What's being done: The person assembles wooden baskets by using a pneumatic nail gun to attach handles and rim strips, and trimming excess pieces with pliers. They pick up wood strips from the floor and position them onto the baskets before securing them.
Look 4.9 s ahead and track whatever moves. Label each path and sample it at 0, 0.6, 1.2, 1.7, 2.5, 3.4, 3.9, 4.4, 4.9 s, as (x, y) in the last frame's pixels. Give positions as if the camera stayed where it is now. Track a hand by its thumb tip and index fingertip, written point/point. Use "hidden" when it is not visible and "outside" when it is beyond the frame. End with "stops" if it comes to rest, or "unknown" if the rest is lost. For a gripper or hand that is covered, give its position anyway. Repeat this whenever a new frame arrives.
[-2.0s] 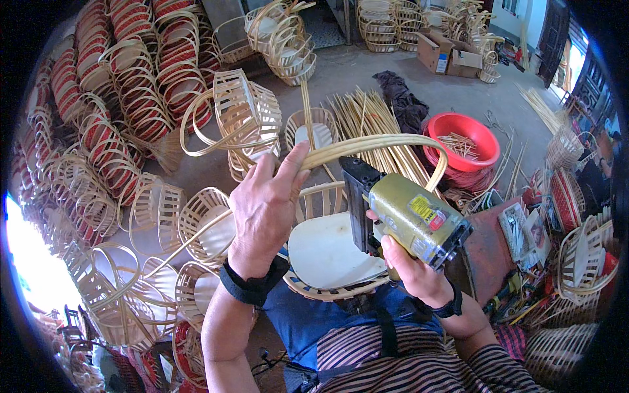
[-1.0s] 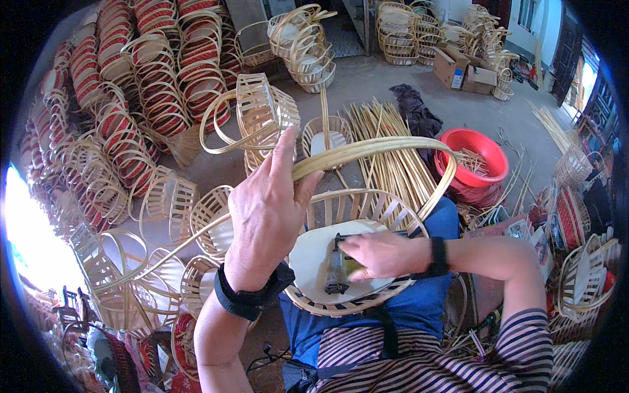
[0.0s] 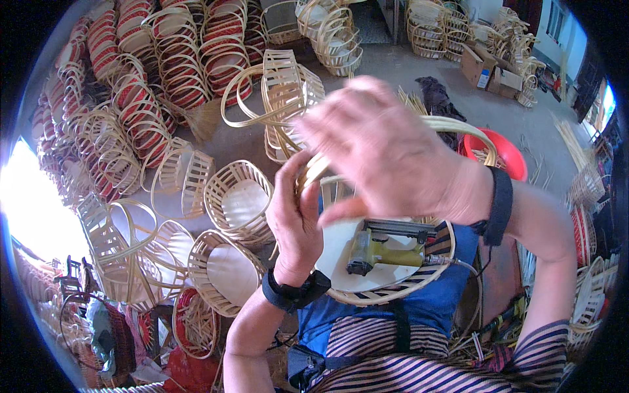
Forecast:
oval slatted basket with multi-strip handle: (381, 248) (376, 245) (374, 233) (388, 236) (390, 241) (381, 229) (359, 215) (375, 232) (379, 231)
bunch of curved handle strips: (432, 125) (336, 164) (407, 116) (410, 117) (419, 113) (408, 83) (350, 103) (366, 141) (373, 160)
olive nail gun with silver magazine: (385, 250) (385, 250) (373, 240) (392, 218) (443, 216) (500, 192) (493, 273) (501, 273) (501, 273)
yellow-green nail gun with black magazine: hidden hidden hidden hidden hidden hidden (502, 312) (508, 313) (524, 299)
left hand: (316, 169)/(308, 149) (333, 203)/(321, 198) (322, 193)/(316, 200) (361, 182)/(350, 180) (382, 169)/(365, 171) (332, 177)/(326, 180) (349, 174)/(334, 176) (387, 209)/(380, 168) (396, 238)/(399, 189)
right hand: (331, 194)/(325, 114) (341, 180)/(360, 143) (385, 246)/(383, 216) (410, 231)/(405, 216) (444, 239)/(441, 211) (478, 228)/(480, 202) (497, 269)/(492, 270) (503, 313)/(508, 316) (518, 298)/(518, 297)

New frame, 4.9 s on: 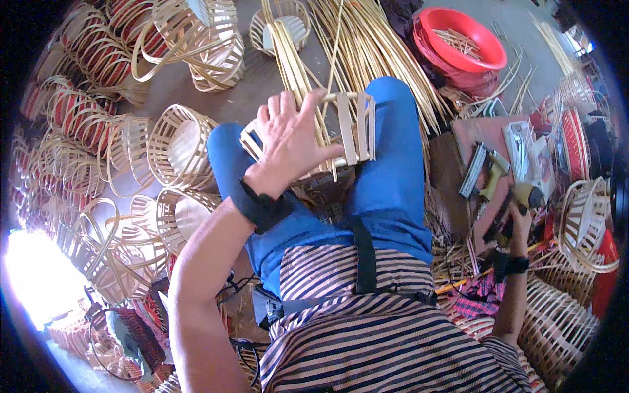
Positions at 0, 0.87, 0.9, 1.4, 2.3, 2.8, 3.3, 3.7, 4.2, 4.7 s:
oval slatted basket with multi-strip handle: (319, 136) (308, 130) (309, 128) (305, 147) (314, 126) (338, 108) (293, 141) (298, 136) (299, 129) (276, 112)
bunch of curved handle strips: (289, 57) (299, 49) (301, 48) (300, 51) (232, 21) (250, 43) (278, 41) (283, 30) (290, 30) (221, 42)
yellow-green nail gun with black magazine: (519, 204) (379, 174) (379, 174) (366, 120) (498, 214) (494, 230) stops
white-handled cutting pliers: hidden hidden hidden hidden hidden hidden hidden (413, 193) (393, 149) (388, 157)
left hand: (345, 140)/(331, 81) (355, 137)/(343, 74) (355, 136)/(335, 69) (345, 138)/(299, 70) (235, 97)/(216, 56) (279, 98)/(241, 52) (322, 87)/(275, 47) (334, 73)/(284, 42) (338, 64)/(283, 37) (253, 48)/(232, 43)
right hand: (512, 199)/(512, 197) (401, 202)/(394, 180) (403, 202)/(396, 180) (392, 148)/(382, 127) (483, 219)/(499, 211) (512, 220)/(517, 214) (528, 192)/(533, 179) (435, 188)/(427, 165) (416, 166)/(408, 143) (403, 165)/(404, 147)

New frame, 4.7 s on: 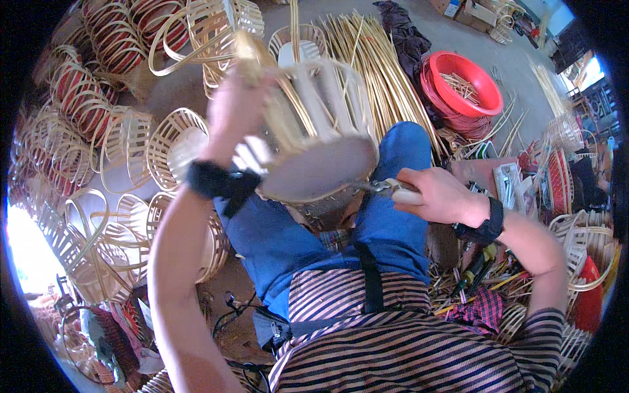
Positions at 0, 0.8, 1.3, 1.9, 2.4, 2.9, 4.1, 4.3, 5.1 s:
oval slatted basket with multi-strip handle: (310, 136) (212, 172) (202, 171) (151, 150) (105, 158) (110, 140) stops
bunch of curved handle strips: (251, 54) hidden hidden (78, 160) (81, 145) hidden hidden hidden hidden
white-handled cutting pliers: (391, 190) (337, 189) (334, 191) (401, 186) (405, 196) (465, 205) hidden hidden hidden
long thin wood strip: hidden hidden hidden hidden hidden hidden (373, 116) (372, 110) (414, 104)
left hand: (282, 67)/(259, 58) (142, 214)/(155, 205) (126, 213)/(137, 201) (142, 148)/(124, 148) (135, 148)/(114, 159) (232, 173)/(235, 174) (217, 166)/(225, 184) (224, 165)/(231, 182) (357, 98)/(350, 99)
right hand: (405, 198)/(407, 181) (355, 193)/(321, 202) (349, 203)/(351, 219) (409, 186)/(403, 199) (412, 199)/(406, 208) (466, 204)/(472, 205) (396, 182)/(399, 178) (399, 179)/(399, 176) (470, 227)/(477, 231)

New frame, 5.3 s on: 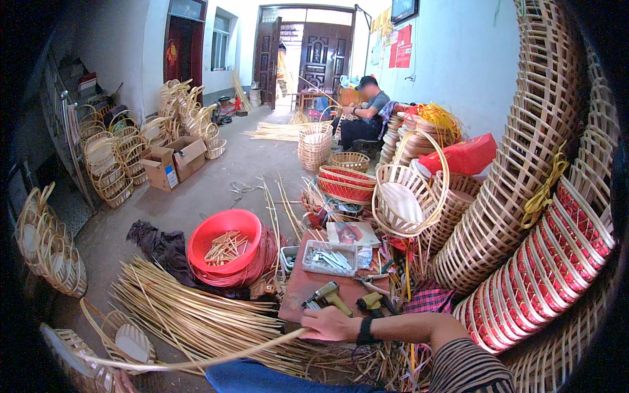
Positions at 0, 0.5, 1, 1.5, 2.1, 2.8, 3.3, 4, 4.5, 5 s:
long thin wood strip: (197, 365) (231, 370) outside outside (173, 383) (114, 248) (177, 293) (154, 371) (149, 376) (96, 365)
left hand: (197, 355)/(196, 357) (187, 365)/(184, 368) outside outside outside outside unknown
right hand: (309, 326)/(316, 316) (286, 335)/(290, 324) (250, 325)/(251, 312) (243, 338)/(254, 335) (265, 303)/(271, 302) (301, 261)/(301, 262) (262, 323)/(252, 319) outside outside (353, 316)/(355, 303)

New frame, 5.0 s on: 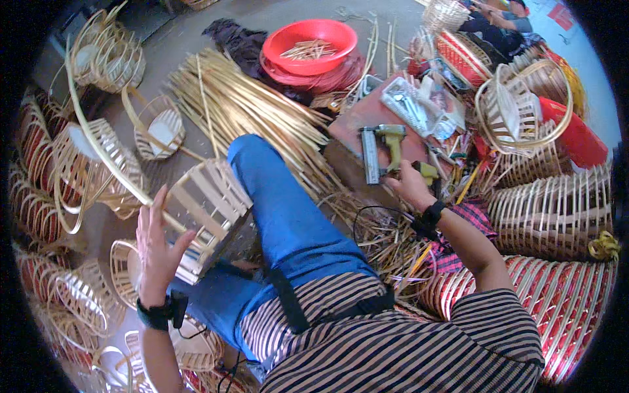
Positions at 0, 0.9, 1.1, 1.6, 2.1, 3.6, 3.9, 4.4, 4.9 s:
yellow-green nail gun with black magazine: (423, 175) (382, 171) (305, 233) (286, 239) (285, 240) (252, 222) (254, 225) (389, 169) (425, 175)
long thin wood strip: (103, 157) (150, 170) (153, 170) (166, 162) (173, 164) (171, 163) (175, 165) (134, 179) (139, 175)
oval slatted basket with pale base: (201, 216) (199, 236) (192, 240) (189, 247) (192, 244) (197, 265) (198, 265) (210, 248) (206, 249)
left hand: (198, 226)/(168, 177) (227, 216)/(182, 168) (228, 213)/(181, 164) (237, 203)/(185, 154) (234, 200)/(185, 153) (248, 224)/(185, 180) (247, 221)/(185, 179) (211, 231)/(157, 192) (126, 134)/(137, 135)
right hand: (392, 176)/(401, 164) (389, 180)/(383, 162) (332, 237)/(313, 214) (313, 244)/(298, 231) (311, 247)/(296, 234) (287, 229)/(270, 209) (280, 229)/(265, 214) (392, 174)/(392, 158) (419, 175)/(431, 153)

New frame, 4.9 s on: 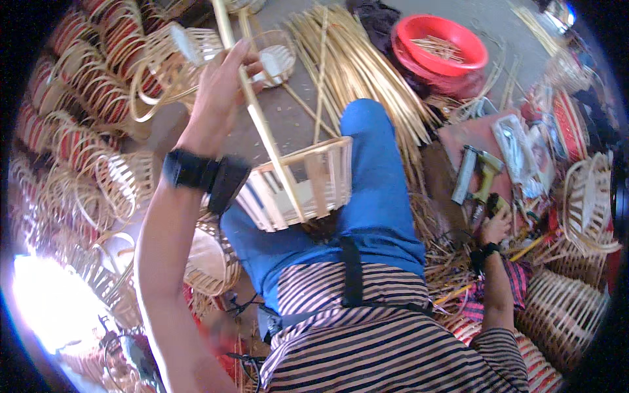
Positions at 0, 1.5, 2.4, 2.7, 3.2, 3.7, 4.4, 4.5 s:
long thin wood strip: (244, 84) (105, 109) (239, 78) (305, 66) (296, 16) outside (231, 54) (224, 49)
oval slatted basket with pale base: (293, 184) (281, 171) (301, 154) (302, 148) (306, 146) (304, 146) (297, 155) (295, 154)
left hand: (249, 38)/(257, 46) (155, 160)/(188, 174) (170, 157)/(183, 174) (165, 160)/(174, 171) (304, 29)/(303, 0) outside (386, 90)/(371, 90) (388, 86)/(374, 90)

